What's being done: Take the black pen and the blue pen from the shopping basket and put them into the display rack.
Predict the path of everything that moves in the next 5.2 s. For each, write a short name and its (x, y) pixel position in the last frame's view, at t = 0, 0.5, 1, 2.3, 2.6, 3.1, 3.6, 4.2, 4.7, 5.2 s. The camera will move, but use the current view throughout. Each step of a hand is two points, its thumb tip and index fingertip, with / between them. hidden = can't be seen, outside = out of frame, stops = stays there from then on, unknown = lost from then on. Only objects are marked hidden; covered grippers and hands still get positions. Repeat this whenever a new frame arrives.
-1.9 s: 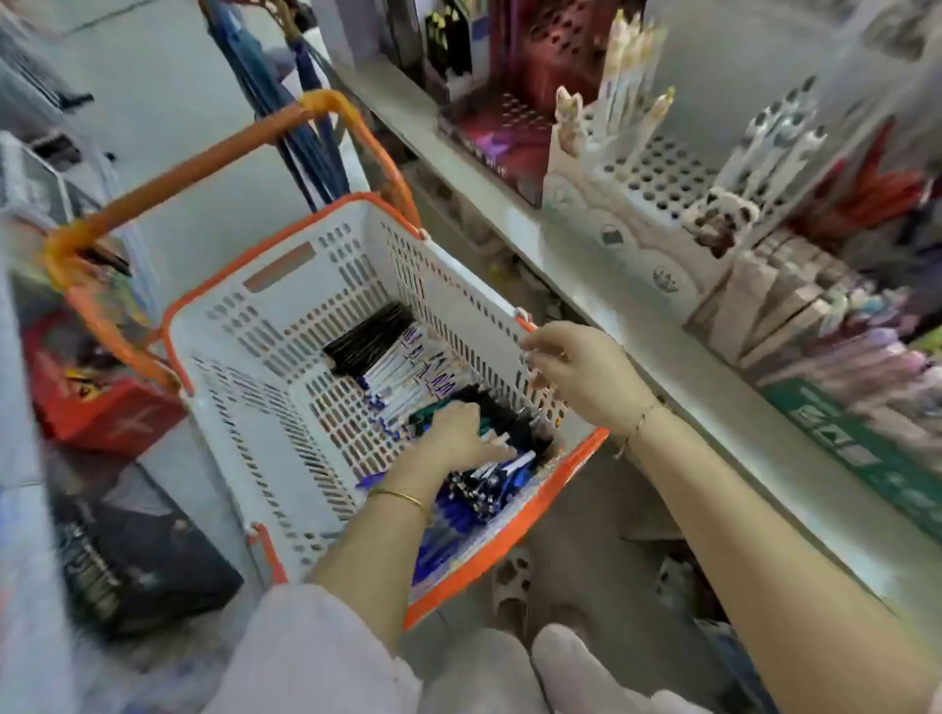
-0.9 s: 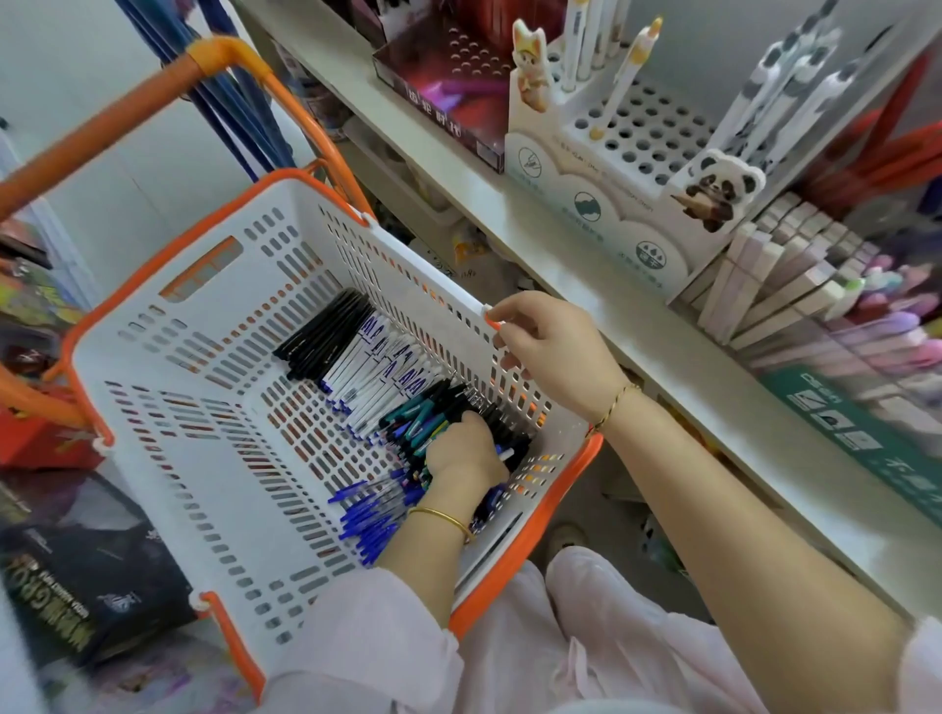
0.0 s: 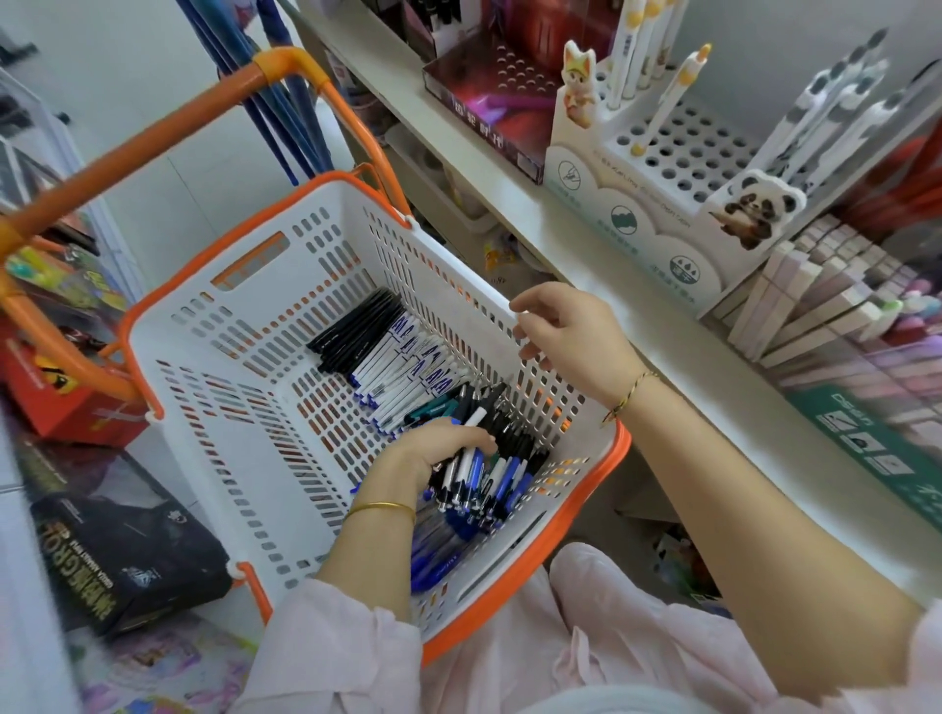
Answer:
bunch of black, white and blue pens: (465, 468) (560, 276) outside outside outside outside outside outside outside outside
left hand: (502, 441)/(485, 443) (616, 260)/(620, 267) outside outside outside outside outside outside outside outside
right hand: (534, 310)/(511, 302) (668, 178)/(642, 167) outside unknown

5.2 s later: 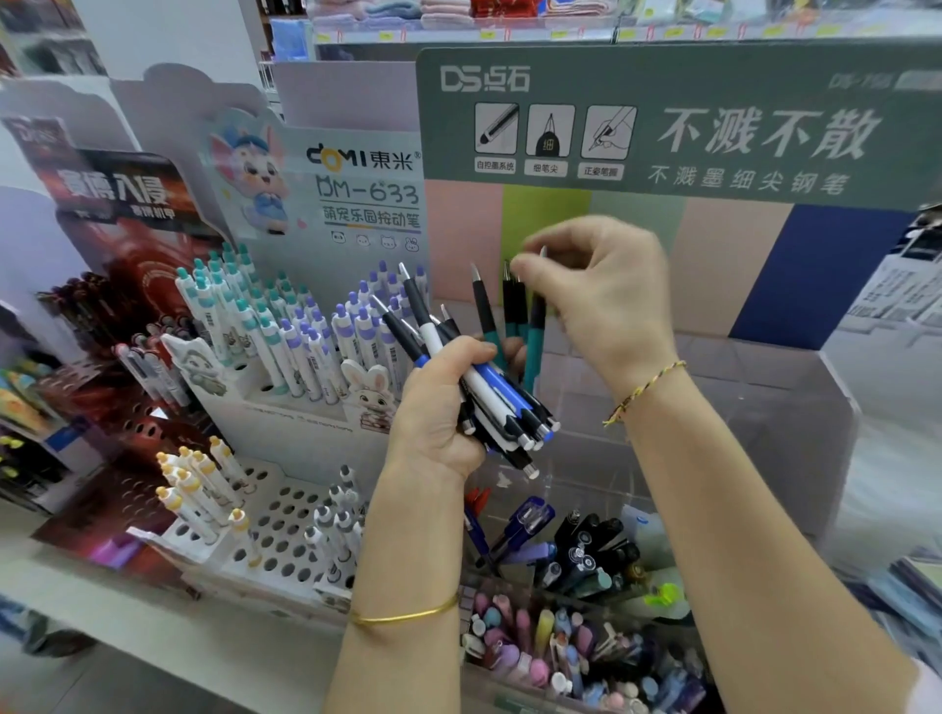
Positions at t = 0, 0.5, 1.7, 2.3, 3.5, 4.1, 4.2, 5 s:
bunch of black, white and blue pens: (478, 386) (483, 394) (483, 392) (488, 396) (489, 401) (488, 386) (477, 383) (446, 322)
teal pen with black grip: hidden hidden (551, 306) hidden (544, 285) stops
teal pen with black grip: hidden hidden hidden (515, 332) (562, 328) (563, 296) stops
left hand: (499, 346)/(490, 349) (513, 362)/(519, 351) (525, 372)/(537, 332) (527, 364)/(538, 360) (527, 379)/(531, 333) (495, 332)/(511, 347) (484, 322)/(498, 338) (492, 309)/(515, 310)
right hand: (519, 246)/(524, 239) (525, 274)/(546, 248) (534, 282)/(566, 281) (497, 291)/(512, 322) (553, 286)/(588, 266) (520, 291)/(512, 317) (509, 298)/(501, 331) (502, 302)/(499, 328)

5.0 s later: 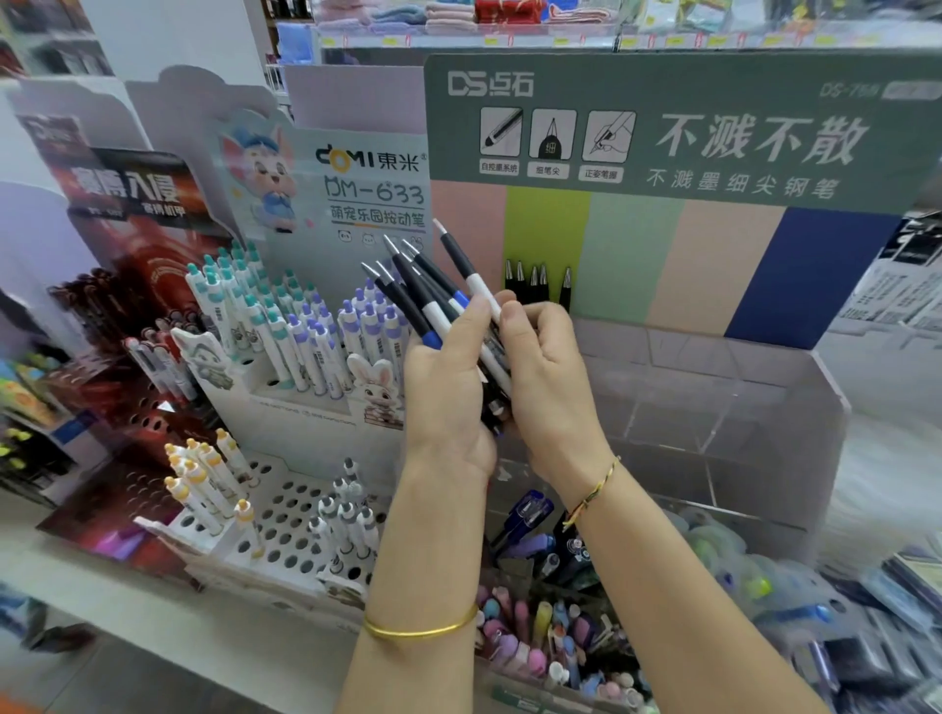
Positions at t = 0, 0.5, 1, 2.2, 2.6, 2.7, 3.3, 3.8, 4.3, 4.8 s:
bunch of black, white and blue pens: (449, 317) (432, 321) (378, 321) (374, 339) (387, 347) (395, 343) (391, 337) (402, 348) (393, 343) (401, 347)
white pen with black grip: hidden (512, 317) (457, 253) (444, 304) stops
blue pen with black grip: hidden hidden hidden (474, 281) (458, 314) stops
white pen with black grip: hidden hidden hidden hidden hidden hidden (467, 285) (466, 313) (470, 321) (474, 331)
white pen with black grip: hidden hidden hidden hidden hidden hidden hidden hidden (484, 261) (478, 307)
left hand: (494, 304)/(516, 306) (463, 312)/(480, 308) (412, 312)/(417, 310) (407, 334)/(423, 319) (418, 336)/(436, 329) (424, 333)/(444, 327) (428, 337)/(423, 320) (439, 329)/(443, 329) (424, 322)/(434, 327) (432, 327)/(435, 338)
right hand: (504, 298)/(500, 323) (498, 244)/(504, 288) (454, 217)/(468, 228) (469, 212)/(477, 200) (476, 262)/(475, 249) (449, 233)/(461, 250) (459, 226)/(474, 235) (474, 253)/(486, 252) (498, 185)/(500, 205) (470, 246)/(493, 267)

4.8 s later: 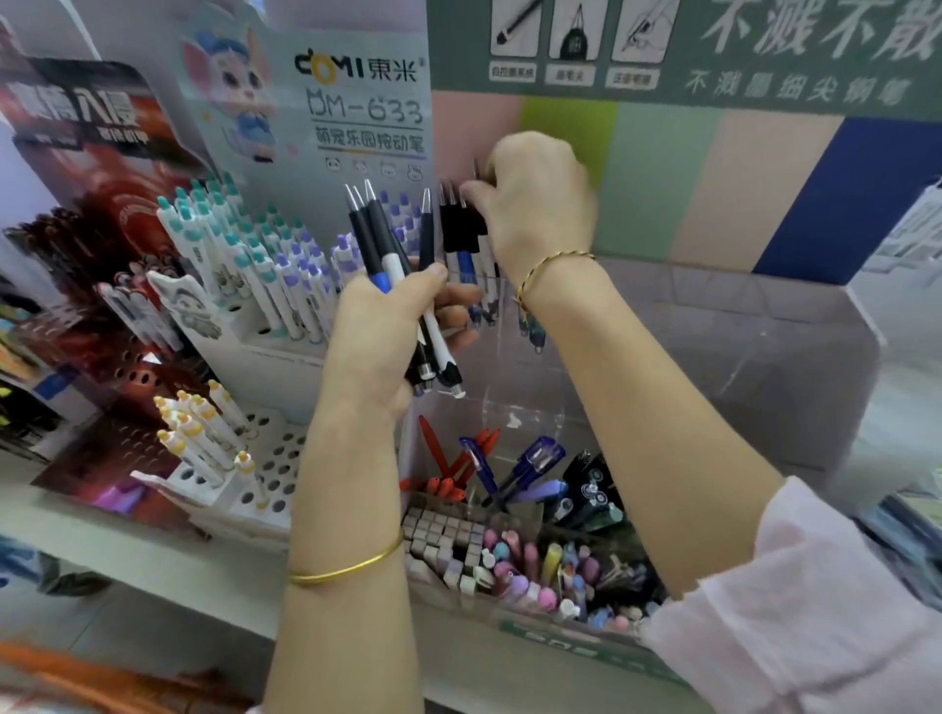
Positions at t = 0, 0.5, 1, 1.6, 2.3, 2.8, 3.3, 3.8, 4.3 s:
bunch of black, white and blue pens: (405, 287) (410, 288) (387, 284) (400, 289) (397, 267) (405, 280) (388, 264) (417, 283) (406, 287)
white pen with black grip: (487, 243) (484, 254) (480, 267) hidden hidden hidden hidden hidden hidden
white pen with black grip: hidden (441, 252) (504, 156) (467, 250) hidden hidden hidden hidden hidden
white pen with black grip: hidden hidden hidden hidden hidden (427, 250) (487, 205) (477, 259) (479, 274)
white pen with black grip: hidden hidden hidden hidden hidden hidden hidden (421, 260) (502, 158)
blue pen with black grip: (378, 277) (387, 279) (370, 278) (382, 287) (389, 279) (394, 283) (389, 276) (412, 286) (406, 287)
left hand: (439, 265)/(442, 277) (448, 265)/(457, 270) (419, 261)/(436, 270) (422, 267)/(435, 272) (420, 263)/(428, 266) (438, 269)/(460, 262) (425, 260)/(432, 259) (454, 283)/(476, 278) (444, 272)/(443, 279)
right hand: (477, 173)/(505, 197) (439, 171)/(475, 222) (504, 86)/(514, 129) (447, 199)/(464, 201) (467, 150)/(483, 160) (440, 160)/(470, 199) (482, 146)/(499, 145) (456, 172)/(482, 193) (513, 109)/(513, 119)

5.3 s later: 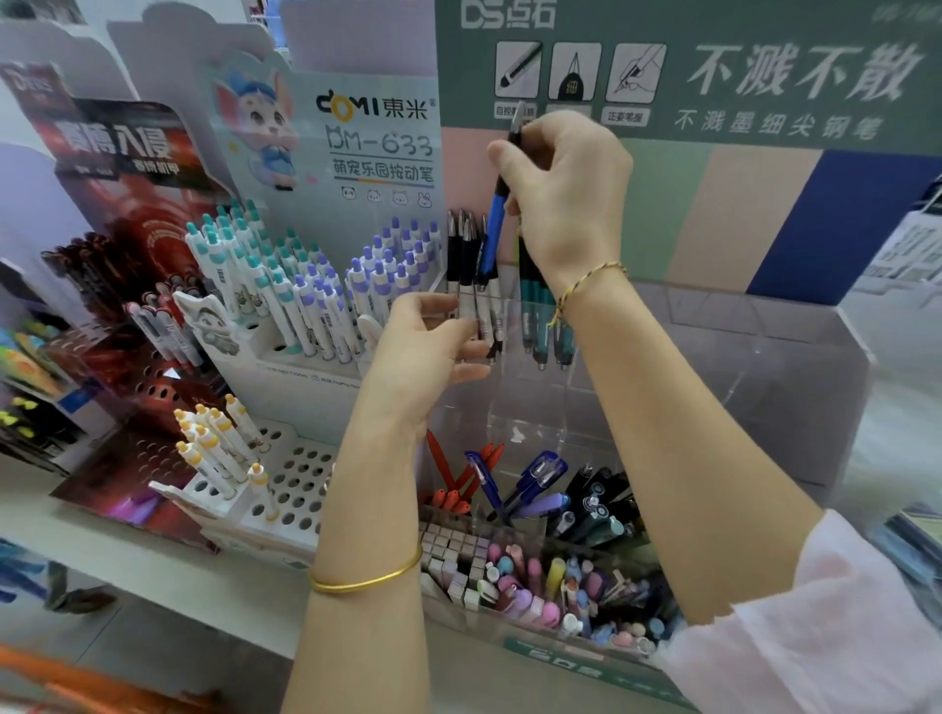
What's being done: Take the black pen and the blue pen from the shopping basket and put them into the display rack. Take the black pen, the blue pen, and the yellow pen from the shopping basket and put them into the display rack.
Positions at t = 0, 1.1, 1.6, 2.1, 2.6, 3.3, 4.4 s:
bunch of black, white, blue and yellow pens: hidden outside outside outside outside outside (561, 398)
left hand: (466, 322)/(454, 296) outside outside outside outside outside (593, 363)/(597, 351)
right hand: (492, 148)/(504, 170) outside/(114, 713) outside outside outside outside (550, 316)/(575, 341)

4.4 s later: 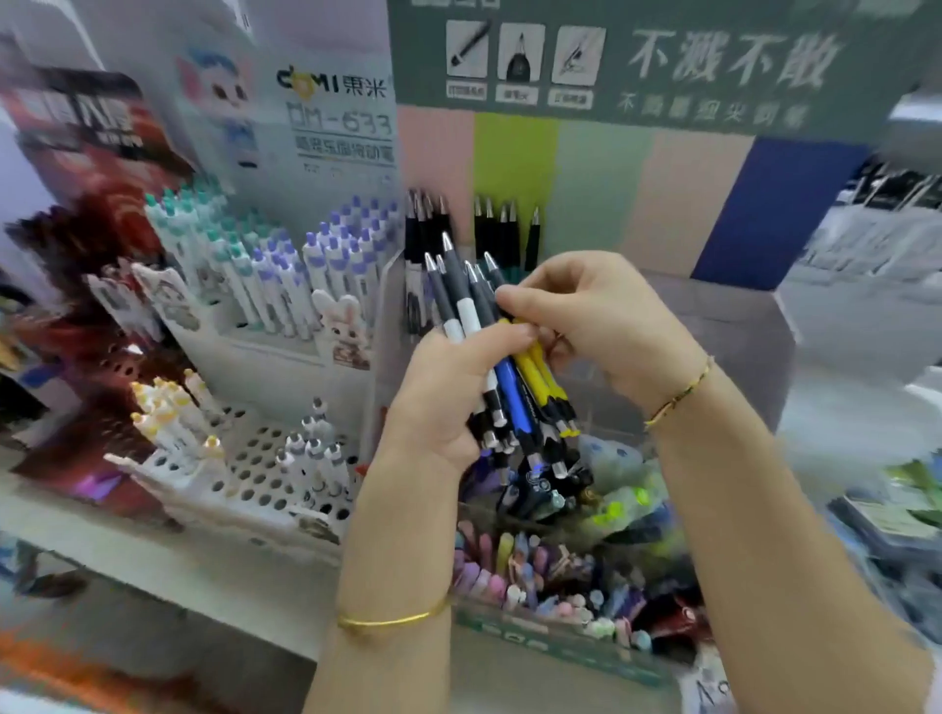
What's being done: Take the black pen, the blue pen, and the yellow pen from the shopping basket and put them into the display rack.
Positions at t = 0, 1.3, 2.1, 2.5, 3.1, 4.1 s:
bunch of black, white, blue and yellow pens: (503, 368) (490, 317) (501, 326) (484, 331) (457, 323) (363, 305)
yellow pen with black grip: (530, 353) (552, 271) (547, 262) stops
yellow pen with black grip: hidden (517, 314) (533, 319) (588, 193) (552, 272) (533, 231)
white pen with black grip: hidden hidden hidden (515, 335) (494, 327) (432, 178)
left hand: (534, 334)/(541, 325) (519, 288)/(516, 278) (554, 304)/(532, 288) (518, 310)/(516, 293) (483, 303)/(483, 281) (395, 285)/(384, 277)
right hand: (493, 287)/(515, 311) (554, 234)/(583, 242) (520, 278)/(526, 292) (589, 168)/(596, 177) (559, 226)/(566, 225) (459, 208)/(451, 205)

